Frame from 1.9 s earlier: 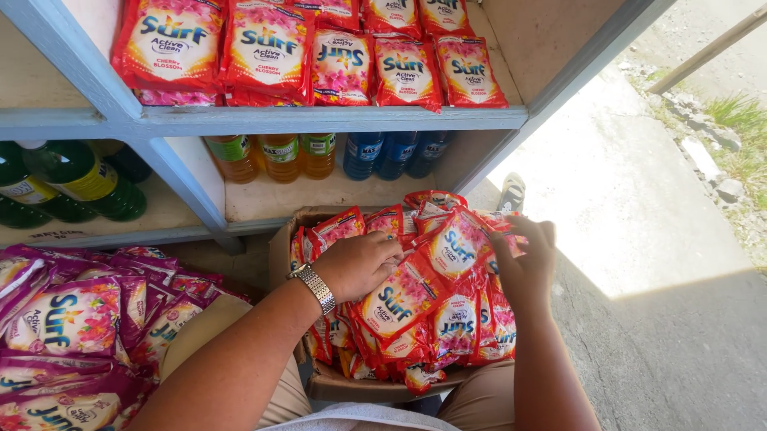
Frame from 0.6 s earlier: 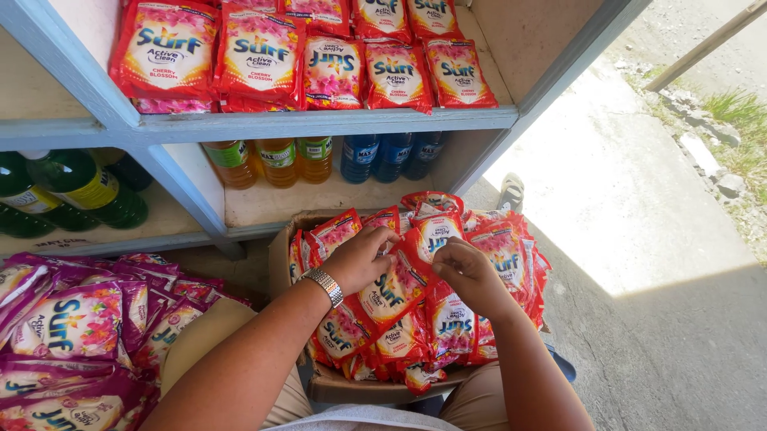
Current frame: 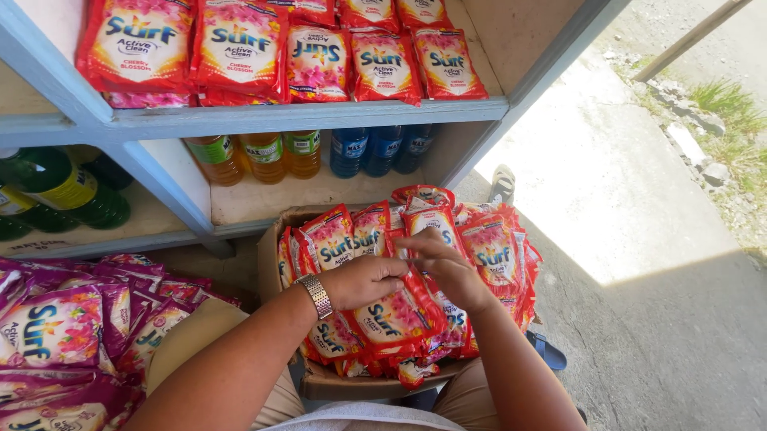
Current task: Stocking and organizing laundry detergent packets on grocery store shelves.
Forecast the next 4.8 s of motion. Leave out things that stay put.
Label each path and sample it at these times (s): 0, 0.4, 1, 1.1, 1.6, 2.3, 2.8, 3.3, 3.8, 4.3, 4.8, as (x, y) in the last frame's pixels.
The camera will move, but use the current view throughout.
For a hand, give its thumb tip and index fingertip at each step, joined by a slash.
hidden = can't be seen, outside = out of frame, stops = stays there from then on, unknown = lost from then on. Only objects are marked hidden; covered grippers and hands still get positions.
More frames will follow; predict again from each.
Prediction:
red Surf detergent sachet strip: (383, 317) (375, 315) (391, 329) (393, 330) (390, 330) (393, 334) (401, 330) (395, 331) (393, 330) (391, 325) (395, 324)
red Surf detergent sachet strip: (422, 305) (402, 316) (449, 332) (449, 332) (445, 333) (449, 339) (453, 332) (451, 332) (446, 334) stops
left hand: (400, 288)/(405, 283) (395, 279)/(398, 280) (419, 301)/(413, 302) (419, 300)/(412, 302) (420, 296)/(419, 298) (426, 296)/(423, 294) (428, 299)/(425, 290) (419, 319)/(399, 312) (421, 315)/(400, 311) (415, 310)/(404, 306) (413, 309)/(403, 303)
right hand: (429, 261)/(404, 245) (414, 292)/(412, 293) (433, 298)/(430, 300) (432, 297)/(429, 299) (436, 297)/(435, 296) (440, 319)/(432, 303) (438, 311)/(438, 305) (440, 319)/(433, 304) (438, 318)/(435, 310) (446, 314)/(438, 308) (451, 325)/(438, 314)

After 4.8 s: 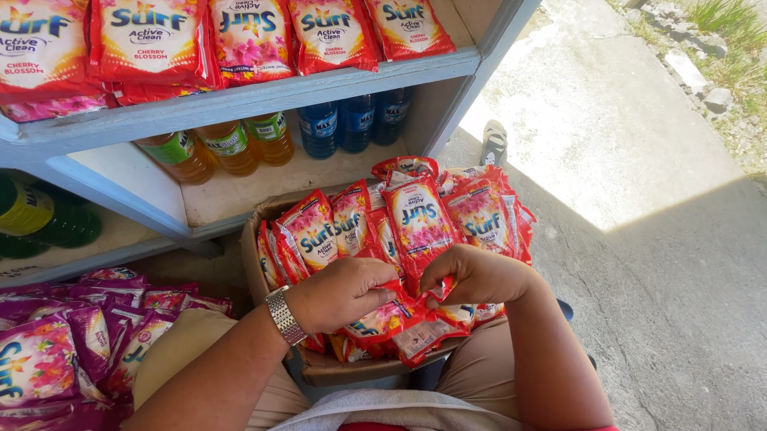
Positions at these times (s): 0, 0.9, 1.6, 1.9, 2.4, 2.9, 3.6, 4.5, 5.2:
red Surf detergent sachet strip: (376, 316) (344, 253) (398, 300) (394, 297) (380, 312) (401, 260) (404, 243) (399, 265) (386, 250)
red Surf detergent sachet strip: (439, 317) (445, 293) (445, 293) (445, 293) (445, 293) (445, 293) (445, 293) (445, 293) hidden
left hand: (394, 298)/(383, 292) (350, 223)/(349, 218) (397, 382)/(410, 372) (398, 332)/(402, 322) (369, 267)/(365, 260) (359, 259)/(358, 231) (382, 268)/(368, 222) (381, 267)/(382, 262) (371, 260)/(358, 231)
right hand: (438, 309)/(423, 298) (413, 222)/(420, 191) (407, 235)/(371, 240) (411, 244)/(366, 249) (414, 285)/(363, 249) (415, 230)/(394, 235) (413, 231)/(419, 192) (428, 223)/(437, 191) (400, 294)/(399, 251)

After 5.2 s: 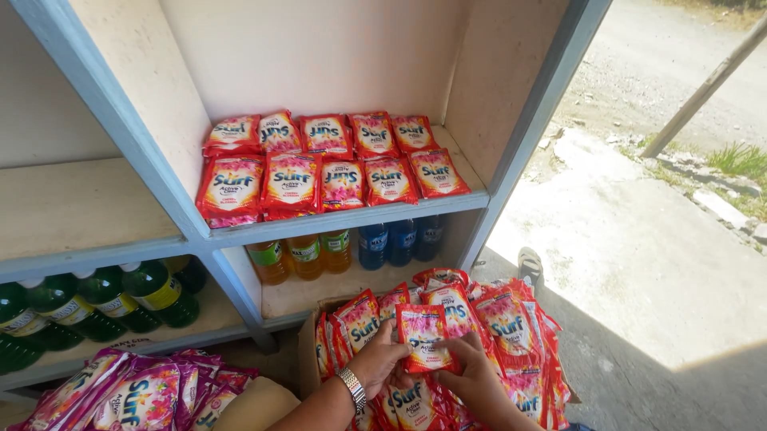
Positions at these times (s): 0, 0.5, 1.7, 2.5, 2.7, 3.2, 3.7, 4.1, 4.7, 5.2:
red Surf detergent sachet strip: (423, 338) (426, 341) (433, 159) (437, 150) (437, 150) (443, 150) (438, 203) (426, 209) (358, 195) (358, 196)
left hand: (410, 345)/(401, 322) (406, 349)/(399, 322) (422, 198)/(429, 173) (420, 124)/(429, 137) (422, 122)/(432, 139) (435, 141)/(448, 138) (424, 189)/(446, 176) (411, 202)/(428, 182) (334, 209)/(342, 189) (335, 216)/(334, 191)
right hand: (434, 378)/(434, 338) (433, 372)/(435, 354) (451, 198)/(440, 184) (462, 134)/(459, 131) (456, 144)/(454, 143) (471, 141)/(465, 140) (470, 192)/(458, 178) (444, 187)/(447, 172) (370, 175)/(367, 154) (362, 172)/(357, 154)

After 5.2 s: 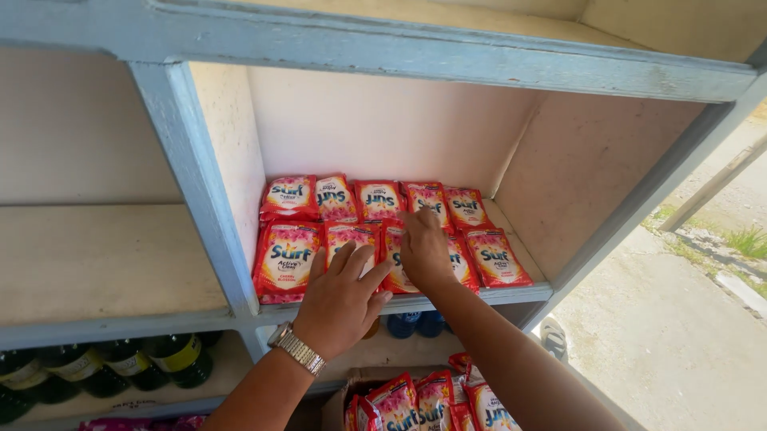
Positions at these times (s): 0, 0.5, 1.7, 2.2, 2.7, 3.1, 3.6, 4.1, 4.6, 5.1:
left hand: (384, 294)/(386, 263) (377, 291)/(372, 250) outside outside outside outside outside outside outside outside
right hand: (410, 234)/(406, 213) (375, 238)/(373, 229) outside outside outside outside outside outside outside outside

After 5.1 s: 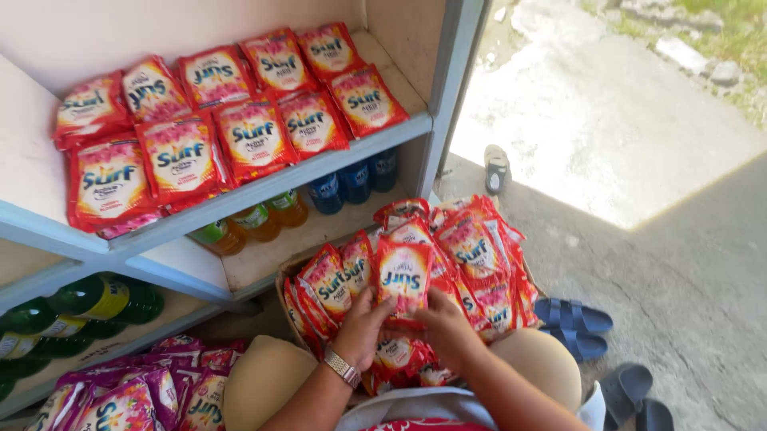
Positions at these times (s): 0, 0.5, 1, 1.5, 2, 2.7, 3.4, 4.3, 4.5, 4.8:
red Surf detergent sachet strip: (404, 279) (401, 282) (406, 284) (384, 190) outside (325, 22) (312, 35) (289, 55) stops
red Surf detergent sachet strip: (395, 353) (395, 353) (395, 353) (395, 353) (395, 353) (395, 353) (395, 353) (395, 353) (395, 353) (385, 314)
left hand: (393, 296)/(395, 283) (391, 309)/(380, 283) (395, 311)/(399, 283) (375, 218)/(381, 192) (341, 45)/(334, 8) (322, 61)/(322, 42) (318, 103)/(316, 77) (306, 284)/(313, 274) (305, 293)/(311, 282) (308, 294)/(314, 284)
right hand: (416, 301)/(411, 282) (424, 306)/(428, 285) (425, 300)/(412, 280) (408, 195)/(387, 178) (362, 35)/(349, 13) (360, 44)/(345, 14) (316, 37)/(308, 16) (363, 352)/(359, 316) (352, 368)/(340, 312) (383, 331)/(381, 288)

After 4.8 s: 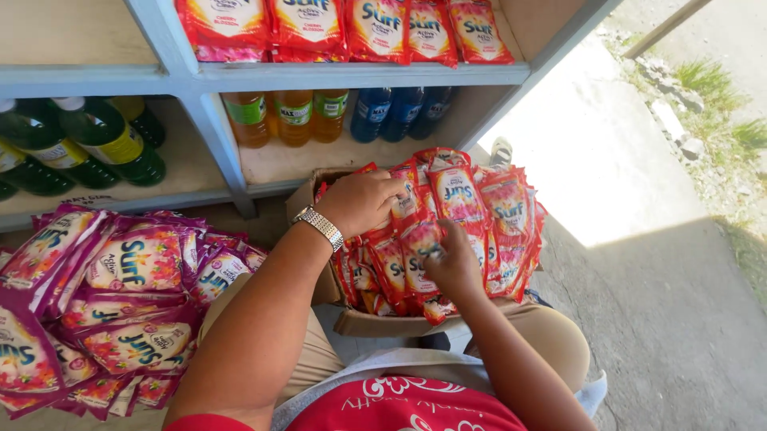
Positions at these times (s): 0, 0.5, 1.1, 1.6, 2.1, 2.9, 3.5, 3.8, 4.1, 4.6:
red Surf detergent sachet strip: (421, 251) (436, 214) (458, 211) (459, 214) (442, 239) (461, 248) (464, 260) (464, 263) (461, 264) (455, 266)
left hand: (393, 201)/(400, 194) (387, 204)/(392, 197) (395, 212)/(402, 202) (423, 197)/(432, 185) (432, 211)/(438, 198) (463, 214)/(464, 217) (468, 221)/(470, 217) (473, 230)/(471, 230) stops
right hand: (428, 262)/(440, 223) (470, 219)/(475, 189) (535, 228)/(546, 209) (473, 239)/(476, 202) (471, 220)/(457, 212) (481, 196)/(475, 201) (482, 215)/(483, 226) (482, 230)/(477, 232) stops

